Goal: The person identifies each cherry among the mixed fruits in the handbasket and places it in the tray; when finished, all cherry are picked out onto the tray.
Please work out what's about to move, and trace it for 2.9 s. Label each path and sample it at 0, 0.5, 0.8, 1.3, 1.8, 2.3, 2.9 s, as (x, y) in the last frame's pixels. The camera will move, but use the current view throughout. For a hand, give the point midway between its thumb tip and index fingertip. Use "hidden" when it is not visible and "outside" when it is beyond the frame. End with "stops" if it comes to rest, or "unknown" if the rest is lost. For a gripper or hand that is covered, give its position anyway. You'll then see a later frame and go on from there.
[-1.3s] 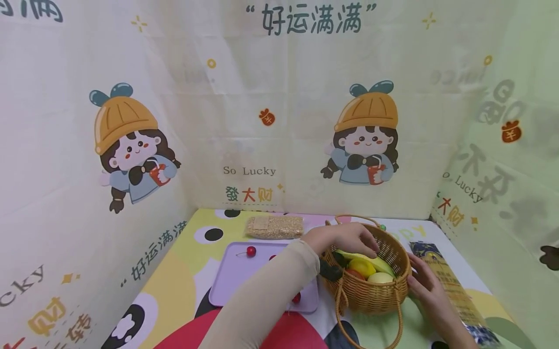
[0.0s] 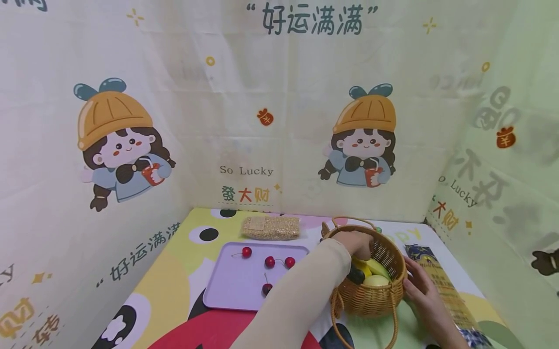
red cherry: hidden hidden hidden (378, 262) (346, 324) (269, 286) (244, 274)

